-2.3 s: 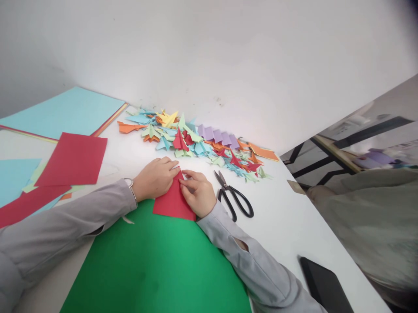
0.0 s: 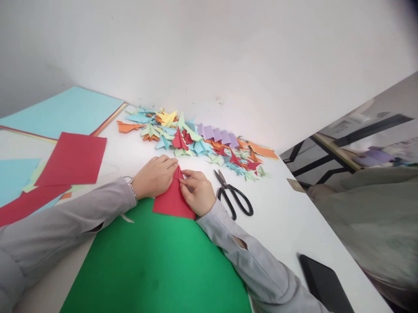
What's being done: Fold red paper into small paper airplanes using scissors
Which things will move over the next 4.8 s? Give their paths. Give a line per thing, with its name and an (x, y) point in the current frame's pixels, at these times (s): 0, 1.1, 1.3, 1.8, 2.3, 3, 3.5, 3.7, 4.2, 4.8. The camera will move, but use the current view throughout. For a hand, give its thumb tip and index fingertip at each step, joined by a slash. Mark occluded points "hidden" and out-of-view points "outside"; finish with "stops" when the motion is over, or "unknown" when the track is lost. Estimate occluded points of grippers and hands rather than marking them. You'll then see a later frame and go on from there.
left hand: (173, 174)/(179, 167) (178, 181)/(180, 169) stops
right hand: (182, 183)/(174, 182) (182, 183)/(175, 182) (181, 183)/(175, 181) (181, 184)/(175, 184) (181, 183)/(176, 184) (181, 184)/(176, 183) (179, 195)/(177, 184) (180, 208)/(181, 193) (177, 212)/(184, 203) (176, 205)/(183, 188)

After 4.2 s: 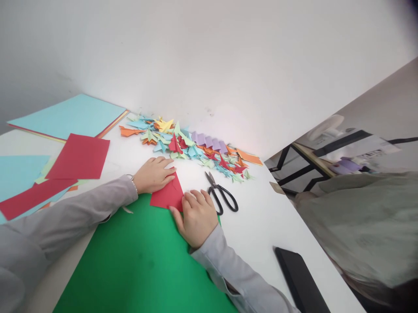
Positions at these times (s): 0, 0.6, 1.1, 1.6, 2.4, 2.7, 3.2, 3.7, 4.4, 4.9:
red paper folded to a point: (170, 195) (170, 195) (169, 194) (170, 195) (170, 199) (170, 199) (172, 199) (172, 199) (175, 201) (177, 202)
right hand: (172, 205)/(179, 199) (171, 200)/(177, 187) (167, 197)/(177, 180) (168, 198)/(179, 183) (171, 191)/(178, 178) (169, 187)/(175, 178) (167, 185)/(174, 171) (166, 192)/(175, 178) (172, 209)/(177, 195) (169, 210)/(173, 194)

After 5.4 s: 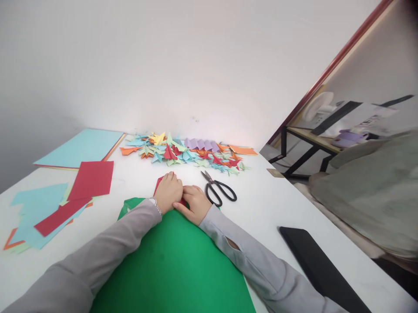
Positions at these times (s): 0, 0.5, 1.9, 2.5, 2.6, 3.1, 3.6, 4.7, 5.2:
red paper folded to a point: (178, 196) (180, 198) (173, 193) (170, 195) (170, 196) (182, 181) (183, 177) stops
left hand: (179, 186)/(177, 184) (178, 185)/(177, 180) (170, 181)/(175, 180) (172, 183)/(175, 181) (171, 184)/(176, 180) (172, 181)/(170, 179) (163, 171)/(168, 169) (172, 191)/(178, 188) (173, 191)/(180, 189)
right hand: (171, 205)/(176, 201) (170, 203)/(176, 199) (171, 204)/(177, 201) (175, 208)/(180, 205) (175, 210)/(180, 204) (178, 201)/(181, 185) (170, 185)/(170, 183) (185, 186)/(179, 185) (185, 183)/(181, 181)

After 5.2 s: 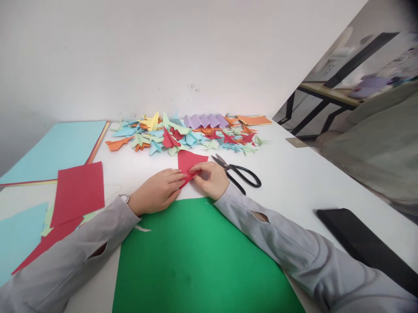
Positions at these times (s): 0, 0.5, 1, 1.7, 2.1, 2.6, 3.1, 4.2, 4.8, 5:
red paper folded to a point: (188, 165) (186, 165) (187, 164) (189, 163) (191, 162) (173, 176) (181, 210) (181, 205) (179, 194) (180, 195)
left hand: (182, 190)/(190, 185) (182, 191)/(186, 188) (181, 188)/(186, 185) (174, 182)/(184, 183) (181, 170)/(181, 180) (159, 156)/(160, 154) (185, 181)/(183, 184) (182, 185)/(184, 181) (176, 179)/(183, 173) (176, 181)/(183, 173)
right hand: (194, 175)/(189, 173) (191, 170)/(187, 162) (192, 170)/(185, 169) (190, 182)/(180, 173) (194, 174)/(182, 170) (199, 187)/(191, 171) (180, 177)/(183, 178) (181, 180)/(183, 173) (181, 172)/(182, 165) (181, 172)/(181, 166)

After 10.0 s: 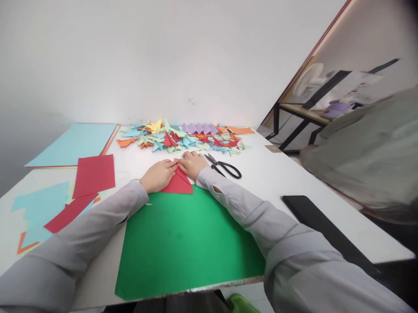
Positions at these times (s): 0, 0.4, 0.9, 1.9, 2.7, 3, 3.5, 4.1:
left hand: (176, 172)/(178, 169) (171, 178)/(174, 174) (160, 196)/(164, 186) (172, 168)/(176, 167) (169, 174)/(175, 174) (166, 181)/(169, 183) (160, 188)/(165, 190) (174, 172)/(164, 167)

